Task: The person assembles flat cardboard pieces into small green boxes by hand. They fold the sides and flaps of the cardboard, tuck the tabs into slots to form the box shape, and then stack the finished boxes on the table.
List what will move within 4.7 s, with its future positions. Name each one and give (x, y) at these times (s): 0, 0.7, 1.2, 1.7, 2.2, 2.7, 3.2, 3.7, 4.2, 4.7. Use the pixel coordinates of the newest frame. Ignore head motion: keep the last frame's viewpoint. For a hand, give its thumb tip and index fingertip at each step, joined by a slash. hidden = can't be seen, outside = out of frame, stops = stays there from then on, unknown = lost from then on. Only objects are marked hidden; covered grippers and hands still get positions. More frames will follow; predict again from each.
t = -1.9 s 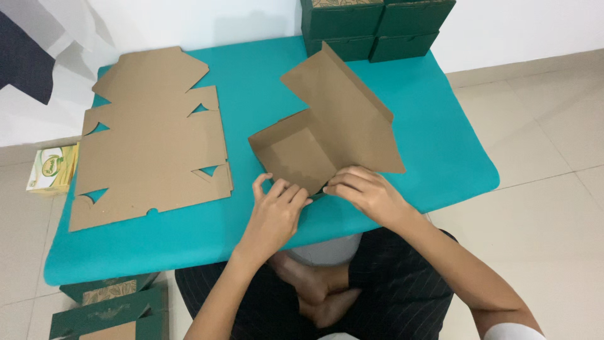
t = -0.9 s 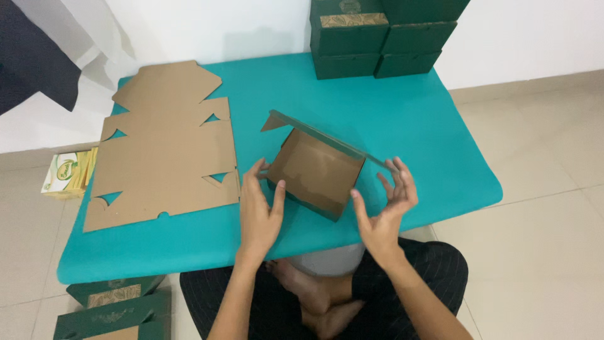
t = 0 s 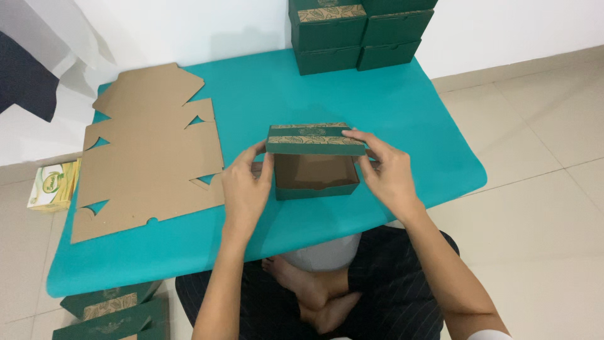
left hand: (267, 152)/(267, 143) (275, 166)/(272, 151) (276, 179)/(274, 160) (281, 190)/(289, 159) (292, 186)/(292, 160) (296, 183)/(292, 161) (299, 184)/(295, 162) (305, 178)/(305, 169) (305, 153)/(291, 130) (318, 190)/(290, 149)
right hand: (364, 153)/(346, 133) (368, 155)/(346, 138) (374, 178)/(342, 145) (347, 182)/(334, 163) (347, 175)/(333, 166) (348, 168)/(334, 163) (347, 172)/(336, 163) (345, 172)/(331, 164) (318, 154)/(327, 129) (348, 184)/(352, 143)

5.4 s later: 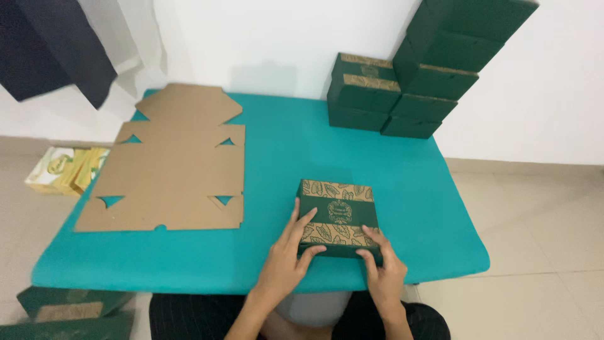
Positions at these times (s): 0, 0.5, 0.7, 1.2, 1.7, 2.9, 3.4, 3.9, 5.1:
green cardboard box with patterned lid: (338, 216) (365, 116) (375, 66) (384, 56) (378, 73) stops
flat die-cut cardboard box blank: (175, 162) (175, 162) (175, 162) (175, 162) (175, 162) (188, 162) (296, 227) (312, 225) (310, 210)
left hand: (324, 245)/(316, 207) (344, 155)/(332, 105) (360, 101)/(348, 55) (368, 74)/(363, 47) (340, 182)/(349, 162) (136, 222)/(143, 209) (265, 306)/(269, 288) (295, 283)/(299, 270) (304, 273)/(303, 256)
right hand: (361, 249)/(365, 230) (377, 149)/(386, 132) (390, 92)/(398, 68) (361, 177)/(363, 163) (341, 190)/(341, 174) (203, 216)/(194, 209) (339, 304)/(329, 288) (350, 290)/(336, 262) (304, 279)/(302, 252)

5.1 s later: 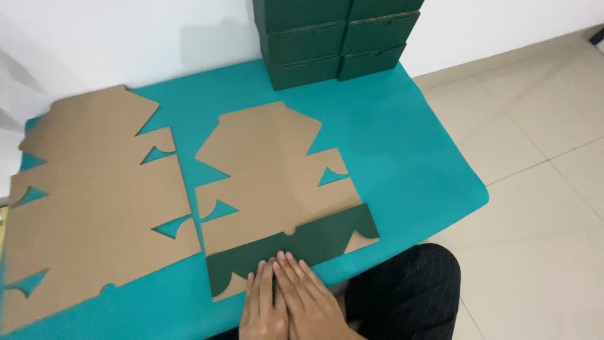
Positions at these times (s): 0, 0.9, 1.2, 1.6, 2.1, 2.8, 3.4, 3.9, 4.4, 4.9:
flat die-cut cardboard box blank: (278, 198) (277, 200) (277, 193) (290, 209) (330, 220) (322, 203) (324, 202) (319, 205) (330, 202) (325, 203)
left hand: (284, 285)/(279, 265) (226, 323)/(231, 286) (254, 288)/(235, 254) (343, 289)/(346, 279) (274, 298)/(279, 311) (259, 296)/(245, 292) (253, 283)/(229, 270) (338, 321)/(307, 271) (287, 257)/(257, 239) (301, 288)/(300, 265)
right hand: (284, 298)/(275, 265) (358, 271)/(350, 239) (360, 243)/(368, 208) (374, 290)/(382, 290) (356, 306)/(340, 297) (273, 294)/(270, 285) (283, 272)/(291, 244) (346, 290)/(329, 258) (329, 247)/(329, 208) (298, 256)/(303, 214)

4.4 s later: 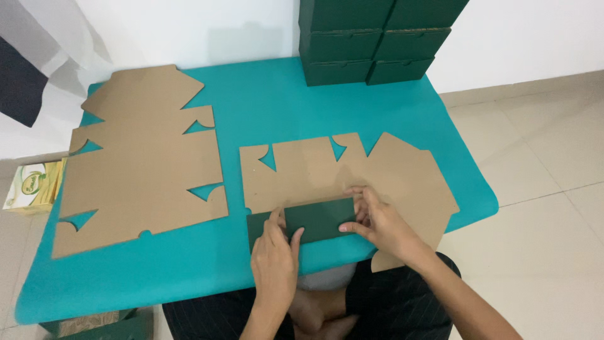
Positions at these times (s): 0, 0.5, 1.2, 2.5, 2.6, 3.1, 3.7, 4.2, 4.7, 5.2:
flat die-cut cardboard box blank: (344, 194) (339, 189) (340, 191) (346, 187) (350, 189) (310, 173) (308, 173) (302, 176) stops
left hand: (303, 230)/(279, 210) (312, 260)/(313, 240) (359, 268)/(361, 238) (359, 239)/(357, 215) (342, 237)/(341, 208) (364, 237)/(365, 216) (365, 215)/(357, 212) (359, 212)/(355, 200) (362, 210)/(355, 201) (426, 228)/(415, 209)
right hand: (342, 228)/(346, 193) (314, 229)/(322, 195) (381, 277)/(378, 227) (406, 253)/(406, 209) (420, 245)/(410, 217) (376, 237)/(366, 222) (385, 212)/(393, 201) (359, 208)/(378, 169) (394, 210)/(414, 192) (419, 219)/(419, 196)

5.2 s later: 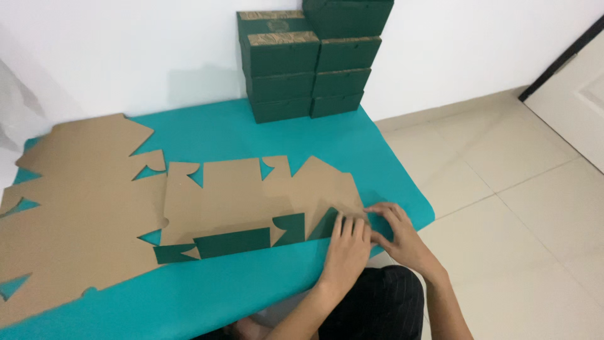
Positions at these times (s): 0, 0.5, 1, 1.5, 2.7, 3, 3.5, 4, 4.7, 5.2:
flat die-cut cardboard box blank: (260, 206) (279, 223) (277, 218) (256, 210) (258, 206) (258, 207) (255, 217) (306, 242) (312, 228) (308, 222)
left hand: (376, 240)/(364, 224) (382, 322)/(378, 310) (282, 333)/(284, 318) (259, 319)/(267, 303) (271, 320)/(275, 294) (282, 317)/(275, 290) (311, 304)/(308, 281) outside (253, 301)/(241, 299) (252, 282)/(230, 288)
right hand: (369, 232)/(366, 211) (376, 279)/(364, 257) (339, 293)/(326, 280) (311, 290)/(297, 280) (302, 294)/(290, 277) (324, 269)/(315, 260) (306, 300)/(303, 268) (315, 315)/(294, 301) (281, 276)/(278, 268) (267, 269)/(262, 233)

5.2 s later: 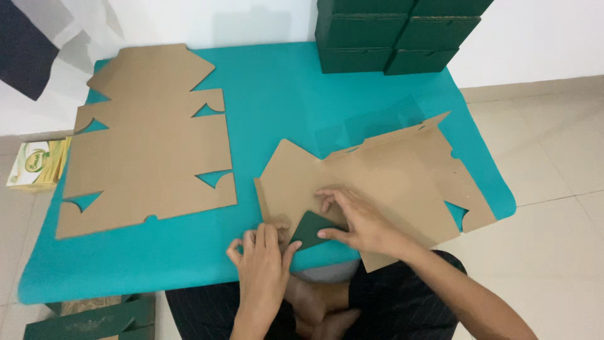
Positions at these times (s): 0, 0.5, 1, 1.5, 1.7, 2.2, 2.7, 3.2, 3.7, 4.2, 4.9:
flat die-cut cardboard box blank: (368, 194) (369, 193) (375, 189) (378, 184) (373, 178) (374, 182) (379, 183) (347, 197) (336, 190) (329, 196) (340, 193)
left hand: (299, 242)/(276, 244) (297, 244)/(278, 241) (362, 271)/(364, 233) (368, 227)/(357, 221) (363, 220)/(351, 214) (361, 218)/(348, 194) (360, 218)/(362, 198) (359, 241)/(370, 222) (353, 230)/(357, 229) (364, 216)/(350, 192) (363, 244)/(363, 219)
right hand: (319, 234)/(317, 196) (326, 238)/(337, 193) (377, 265)/(368, 228) (382, 225)/(372, 221) (374, 218)/(373, 183) (364, 222)/(375, 181) (403, 264)/(401, 203) (381, 250)/(370, 232) (440, 231)/(405, 216) (398, 217)/(419, 177) (406, 239)/(404, 210)

